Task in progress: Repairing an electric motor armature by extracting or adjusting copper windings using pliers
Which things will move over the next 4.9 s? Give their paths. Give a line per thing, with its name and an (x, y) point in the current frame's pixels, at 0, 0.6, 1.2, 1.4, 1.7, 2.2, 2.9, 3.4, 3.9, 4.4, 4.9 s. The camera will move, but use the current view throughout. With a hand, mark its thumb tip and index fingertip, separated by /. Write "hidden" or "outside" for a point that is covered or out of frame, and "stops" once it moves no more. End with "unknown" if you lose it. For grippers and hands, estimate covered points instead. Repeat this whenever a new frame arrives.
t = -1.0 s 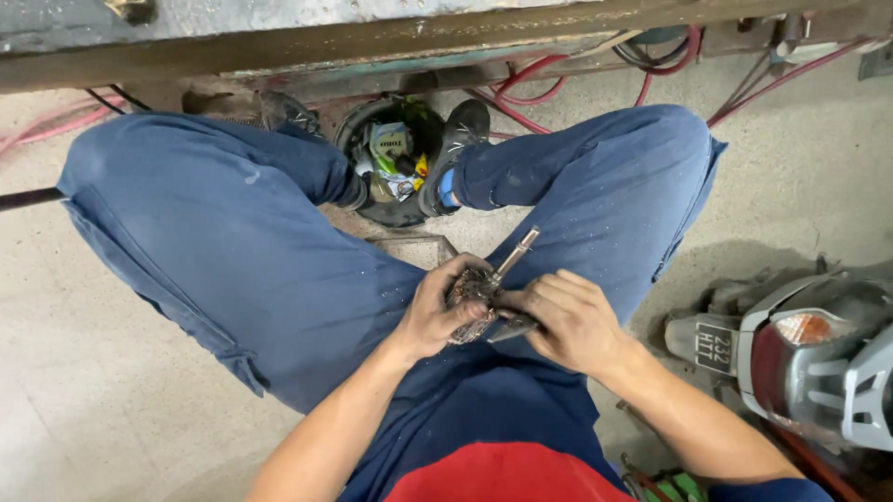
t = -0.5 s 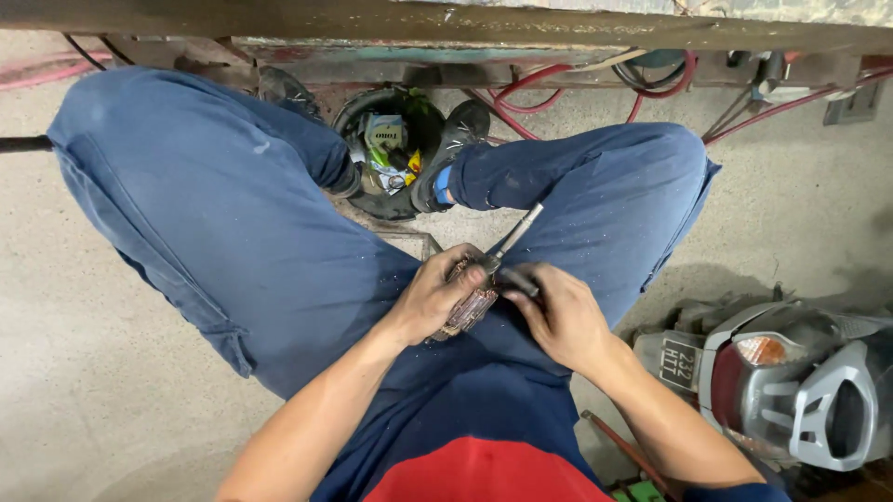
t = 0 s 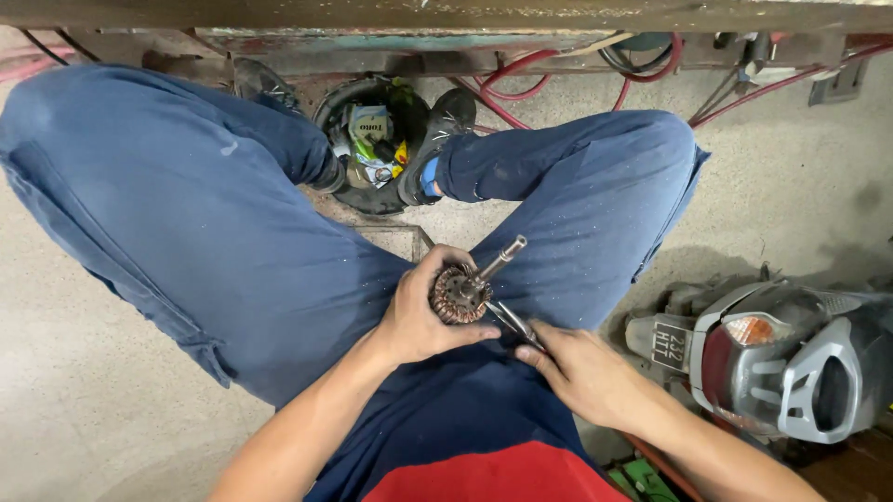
motor armature with copper windings: (462, 293) (499, 307) (490, 300) (494, 302) (492, 295) (450, 273) (471, 302) (482, 325) (455, 290) (446, 284) (454, 304)
needle-nose pliers: (520, 328) (556, 330) (548, 322) (551, 322) (549, 319) (543, 353) (505, 375) (499, 381) (490, 343) (497, 325) (483, 338)
left hand: (492, 334)/(468, 267) (522, 322)/(497, 278) (517, 317)/(489, 271) (516, 317)/(494, 271) (513, 321)/(486, 266) (489, 326)/(458, 246) (471, 326)/(489, 282) (494, 353)/(500, 318) (484, 304)/(481, 288) (484, 266)/(474, 268) (474, 245)/(478, 294)
right hand: (524, 352)/(529, 351) (561, 350)/(561, 340) (552, 343)/(555, 340) (557, 341)/(557, 337) (552, 340)/(550, 336) (539, 370)/(535, 373) (515, 418)/(488, 433) (515, 418)/(460, 424) (474, 374)/(498, 390) (492, 358)/(508, 350) (481, 359)/(503, 374)

